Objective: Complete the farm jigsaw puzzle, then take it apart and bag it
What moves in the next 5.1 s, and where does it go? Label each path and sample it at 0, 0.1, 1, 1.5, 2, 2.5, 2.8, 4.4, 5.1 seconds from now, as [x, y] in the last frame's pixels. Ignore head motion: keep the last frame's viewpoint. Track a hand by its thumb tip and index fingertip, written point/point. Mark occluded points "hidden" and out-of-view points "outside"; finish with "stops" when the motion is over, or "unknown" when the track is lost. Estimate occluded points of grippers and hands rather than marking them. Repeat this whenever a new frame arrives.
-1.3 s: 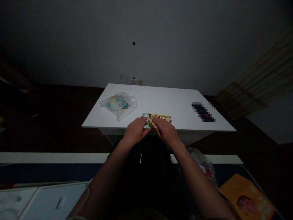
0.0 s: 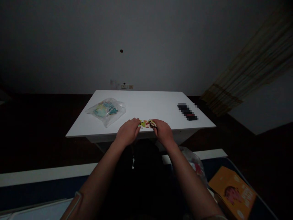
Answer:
farm jigsaw puzzle pieces with teal backs: [146, 124] [147, 124] [144, 122] [149, 121] [147, 124] [153, 122] [152, 124] [159, 117] [131, 126]
left hand: [139, 128]/[143, 122] [139, 128]/[143, 122] [134, 127]/[137, 123] [141, 131]/[145, 123] [140, 131]/[145, 125] [145, 133]/[152, 124] [145, 133]/[151, 126] [145, 125]/[146, 122] [130, 127]/[135, 128]
right hand: [155, 127]/[152, 121] [154, 126]/[151, 120] [148, 128]/[145, 121] [158, 120]/[156, 116] [150, 123]/[147, 120] [158, 117]/[156, 115] [157, 121]/[156, 117] [161, 117]/[159, 116] [139, 128]/[139, 122]

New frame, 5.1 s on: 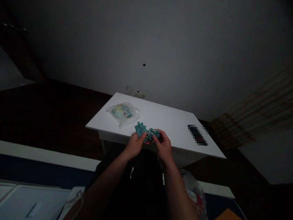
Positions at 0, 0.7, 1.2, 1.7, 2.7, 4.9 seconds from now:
farm jigsaw puzzle pieces with teal backs: [147, 133] [139, 132] [133, 123] [125, 109] [182, 135] hidden
clear plastic bag of puzzle pieces: [123, 113] [123, 113] [122, 111] [123, 108] [187, 142] hidden
left hand: [147, 133]/[150, 135] [131, 129]/[136, 133] [124, 122]/[125, 116] [117, 107]/[120, 106] [154, 145]/[155, 144] [145, 155]/[144, 155]
right hand: [154, 137]/[155, 131] [139, 136]/[140, 126] [133, 122]/[134, 120] [125, 104]/[125, 103] [205, 137]/[202, 121] unknown

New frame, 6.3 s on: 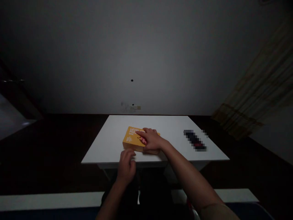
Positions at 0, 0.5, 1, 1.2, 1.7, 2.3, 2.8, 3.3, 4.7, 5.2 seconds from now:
orange cardboard puzzle box: [140, 140] [136, 142] [142, 137] [141, 138] [138, 135] [138, 136] [140, 126] [153, 124] [149, 126] [144, 125]
pile of yellow and blue puzzle pieces: hidden hidden hidden [142, 139] [138, 136] [138, 137] [141, 128] [155, 129] [153, 137] [152, 137]
left hand: [133, 161]/[137, 156] [128, 153]/[128, 140] [134, 141]/[132, 137] [132, 129]/[130, 128] [125, 112]/[123, 115] [128, 128]/[128, 130] [134, 114]/[133, 118] [157, 119]/[155, 119] [150, 123]/[150, 123] [142, 123]/[144, 121]
right hand: [145, 151]/[137, 133] [142, 140]/[139, 137] [160, 137]/[157, 135] [156, 140]/[156, 134] [153, 144]/[151, 136] [155, 141]/[153, 135] [156, 142]/[154, 135] [156, 139]/[160, 130] [157, 142]/[157, 131] [157, 142]/[156, 132]

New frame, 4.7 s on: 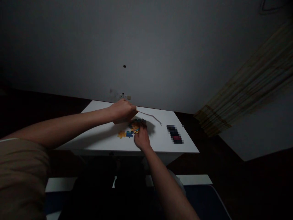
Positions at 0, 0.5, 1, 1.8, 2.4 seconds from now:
orange cardboard puzzle box: [130, 116] [125, 114] [132, 115] [115, 114] [111, 117]
left hand: [133, 113]/[133, 113] [123, 112]/[126, 110] [124, 116]/[127, 116] [94, 106]/[95, 112] [88, 120]/[90, 125]
right hand: [138, 133]/[140, 123] [138, 133]/[139, 123] [136, 133]/[138, 122] [137, 134]/[137, 126] [136, 135]/[135, 127]

